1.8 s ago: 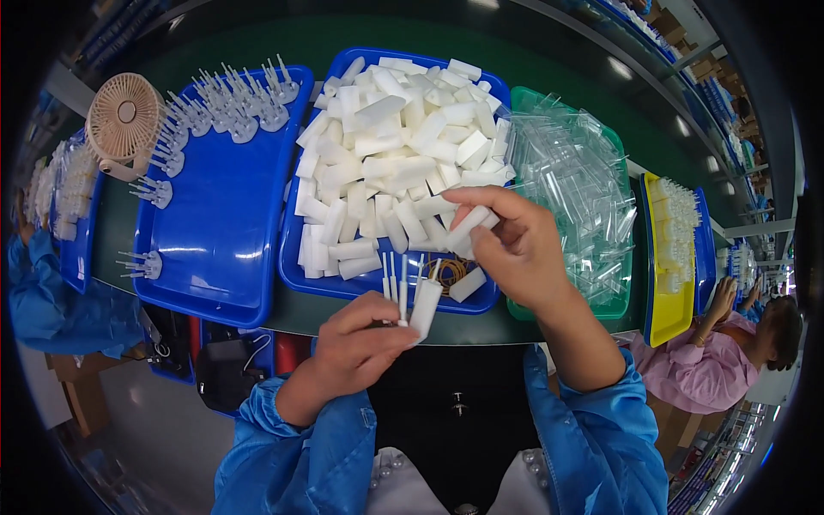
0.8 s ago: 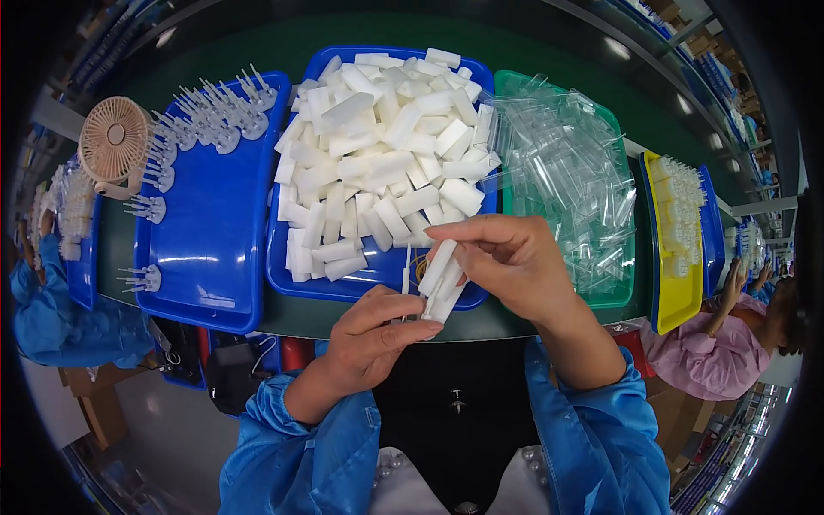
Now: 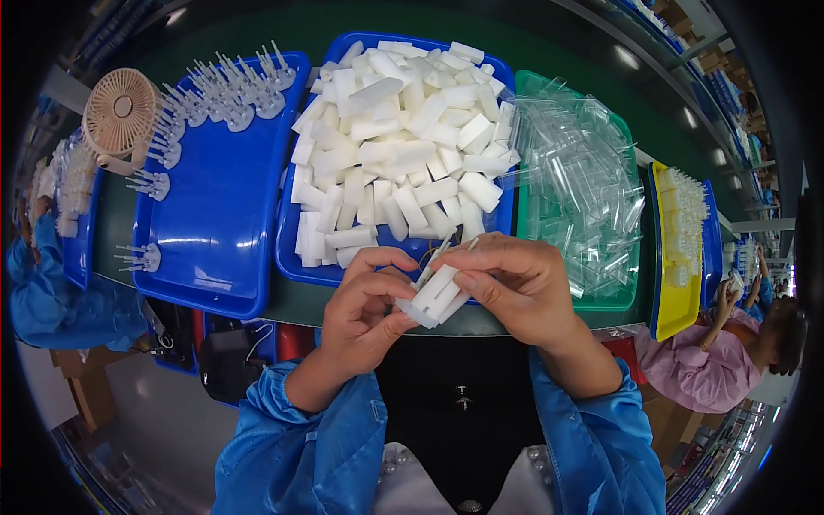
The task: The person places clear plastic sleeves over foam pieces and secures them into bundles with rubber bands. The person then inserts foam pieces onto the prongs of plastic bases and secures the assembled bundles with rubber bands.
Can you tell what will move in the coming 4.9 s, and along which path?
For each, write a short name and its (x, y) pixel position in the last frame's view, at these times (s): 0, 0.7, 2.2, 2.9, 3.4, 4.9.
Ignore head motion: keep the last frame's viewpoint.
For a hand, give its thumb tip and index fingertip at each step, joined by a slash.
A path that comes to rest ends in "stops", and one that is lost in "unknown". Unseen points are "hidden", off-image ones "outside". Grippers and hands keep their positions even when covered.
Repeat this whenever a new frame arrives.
white pronged plastic base: (424, 305) (387, 314) (424, 304) (421, 314) (417, 310) (431, 319)
white foam piece: (434, 288) (388, 290) hidden hidden hidden hidden
white foam piece: (444, 299) (402, 294) hidden hidden hidden hidden
white foam piece: (453, 306) (416, 299) hidden hidden hidden hidden
white foam piece: (439, 221) (411, 205) (446, 250) (430, 288) (420, 292) hidden
left hand: (415, 315)/(410, 288) (376, 338)/(365, 312) (423, 335)/(441, 328) (417, 327)/(414, 310) (410, 326)/(402, 306) (426, 347)/(437, 338)
right hand: (457, 281)/(440, 259) (412, 214)/(413, 181) (462, 246)/(448, 222) (452, 283)/(440, 261) (441, 281)/(423, 262) (479, 241)/(465, 200)

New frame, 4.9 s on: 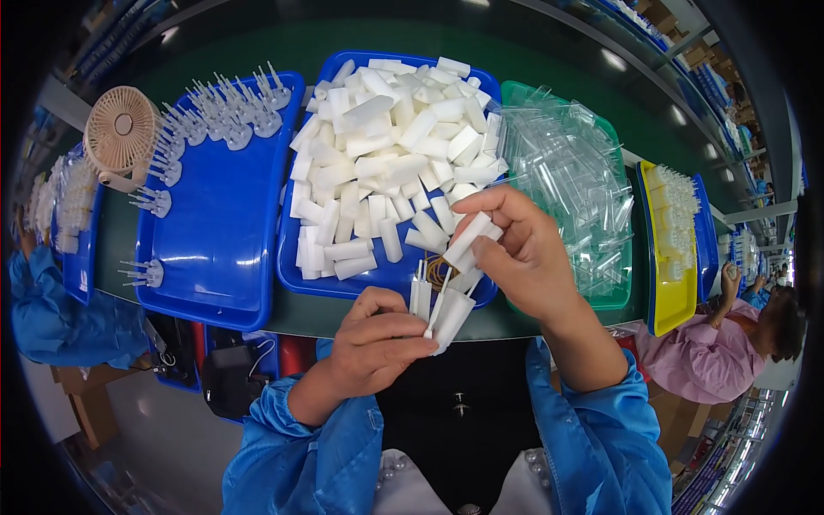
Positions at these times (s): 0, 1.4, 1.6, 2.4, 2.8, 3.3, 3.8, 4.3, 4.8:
white pronged plastic base: (430, 324) (433, 332) (434, 331) (394, 334) (395, 328) (406, 334) (421, 331) (427, 331) (429, 332)
white foam piece: (467, 239) (439, 316) (438, 314) (400, 312) (408, 307) hidden hidden hidden hidden
white foam piece: hidden hidden hidden (428, 224) (429, 223) (429, 221) (427, 245) stops
white foam piece: hidden hidden hidden hidden hidden (443, 216) (446, 251) stops
left hand: (426, 352)/(436, 343) (430, 351)/(410, 330) (435, 348)/(416, 322) (401, 355)/(374, 335) (402, 349)/(380, 331) (413, 360)/(399, 344) (425, 360)/(427, 354) (426, 359)/(432, 358) (430, 356)/(434, 358)
right hand: (472, 246)/(456, 208) (461, 317)/(465, 306) (457, 313)/(462, 303) (428, 233)/(432, 211) (429, 240)/(425, 215) (440, 232)/(418, 198) (441, 250)/(434, 219) (450, 249)/(444, 218) (447, 247)/(447, 219)

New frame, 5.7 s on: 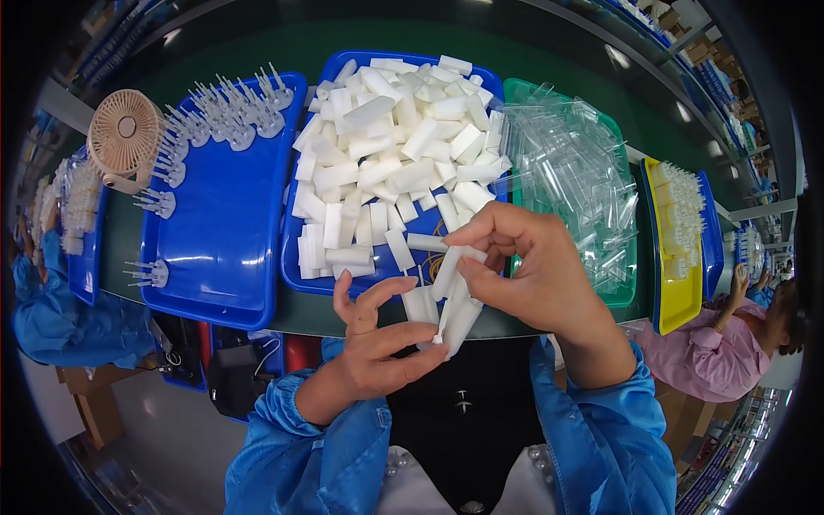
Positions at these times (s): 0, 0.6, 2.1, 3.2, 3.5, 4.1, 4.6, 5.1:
white pronged plastic base: (438, 331) (454, 315) (497, 303) (473, 276) (477, 277) (480, 280) (482, 280) (484, 270)
white foam piece: (447, 272) (476, 292) (498, 311) (472, 290) (477, 290) (483, 295) (486, 294) (485, 282)
white foam piece: (465, 277) (476, 317) hidden hidden hidden hidden hidden hidden
clear plastic sleeve: hidden hidden hidden (566, 254) (559, 279) (536, 283) stops
left hand: (435, 352)/(440, 356) (438, 338)/(451, 323) (495, 324)/(509, 293) (484, 297)/(477, 275) (491, 300)/(486, 277) (498, 305)/(494, 280) (504, 306)/(498, 281) (503, 287)/(499, 270)
right hand: (466, 267)/(456, 247) (492, 303)/(488, 283) (520, 316)/(532, 307) (552, 269)/(558, 234) (564, 284)/(570, 237) (546, 285)/(544, 253) (549, 285)/(544, 256) (550, 286)/(548, 263)

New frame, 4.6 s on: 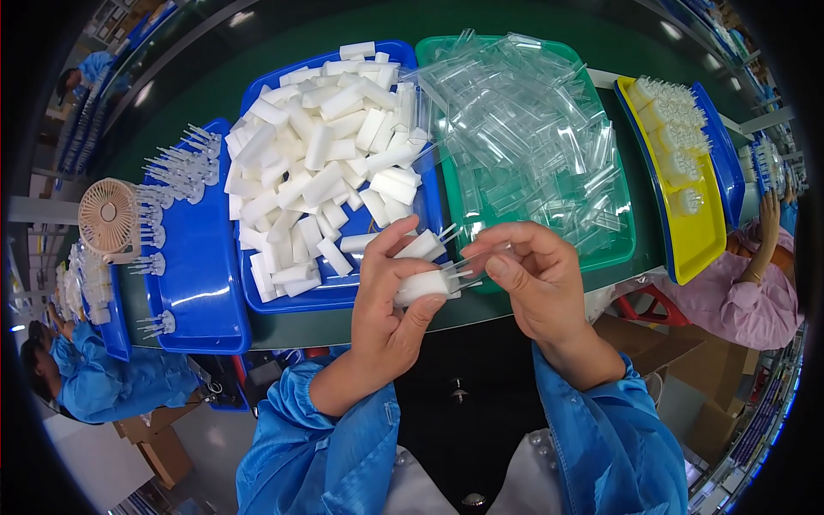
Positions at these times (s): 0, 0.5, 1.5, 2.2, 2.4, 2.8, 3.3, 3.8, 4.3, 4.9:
white pronged plastic base: (415, 273) (411, 263) (422, 263) (428, 282) (434, 278) (458, 272) (423, 280) (349, 283) (362, 282) (361, 282)
white foam piece: (421, 287) (415, 275) (431, 277) (441, 296) (446, 294) hidden hidden hidden hidden hidden
clear plastic sleeve: (476, 264) (477, 262) (459, 262) (448, 295) (450, 296) hidden hidden hidden hidden hidden
left hand: (444, 296)/(435, 270) (437, 277)/(431, 258) (443, 280)/(434, 256) (431, 416)/(390, 252) (432, 359)/(410, 247) (461, 298)/(453, 271) (430, 309)/(406, 268) (358, 300)/(335, 272) (367, 293)/(374, 275) (364, 290)/(367, 276)
right hand: (489, 265)/(479, 232) (490, 266)/(483, 239) (481, 256)/(477, 231) (456, 304)/(457, 281) (459, 319)/(465, 296) (471, 318)/(480, 297) (527, 276)/(539, 263) (512, 291)/(518, 279) (510, 306)/(515, 298) (502, 299)/(504, 291)

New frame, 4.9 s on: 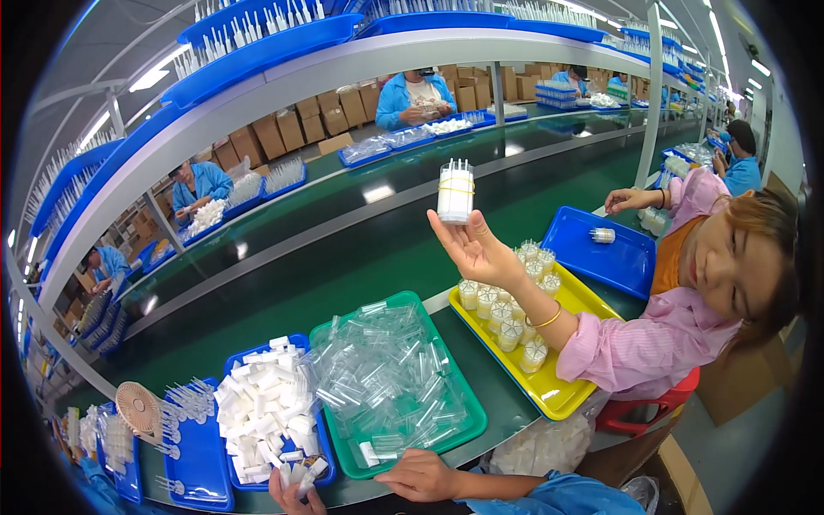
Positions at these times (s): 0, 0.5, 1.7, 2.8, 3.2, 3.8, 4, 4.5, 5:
white pronged plastic base: (300, 478) (315, 473) hidden (313, 502) (303, 502) stops
rubber-banded foam bundle: (456, 194) (456, 194) (463, 203) (442, 325) (436, 349) (444, 357) (439, 360) (445, 357) (453, 361)
left hand: (305, 483)/(302, 474) (315, 499)/(307, 484) (416, 352)/(390, 337) (300, 495)/(285, 483) (298, 499)/(286, 495) (300, 503)/(285, 501) stops
right hand: (387, 482)/(378, 475) (398, 481)/(392, 479) (467, 235)/(478, 170) (435, 359)/(457, 300) (425, 378)/(460, 322) (429, 386)/(462, 333) (427, 390)/(456, 337) (436, 386)/(463, 328) (422, 395)/(465, 335)

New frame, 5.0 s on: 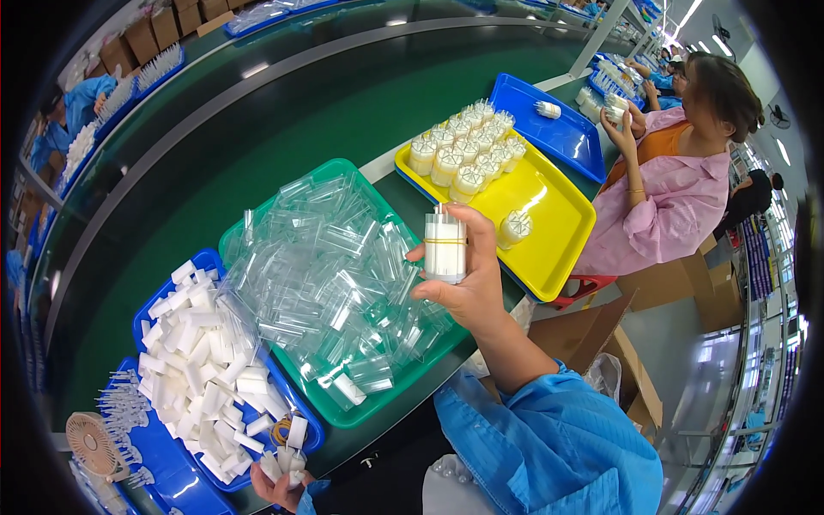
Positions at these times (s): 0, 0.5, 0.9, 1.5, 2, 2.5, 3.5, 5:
rubber-banded foam bundle: (445, 246) (451, 251) (452, 252) (458, 253) (456, 256) (457, 245) (457, 246) (470, 253)
right hand: (406, 300)/(450, 208) (424, 309)/(457, 211) (423, 306)/(452, 214) (434, 300)/(461, 215) (445, 307)/(453, 210) (442, 286)/(462, 201) (421, 288)/(468, 210) (502, 274)/(475, 198)

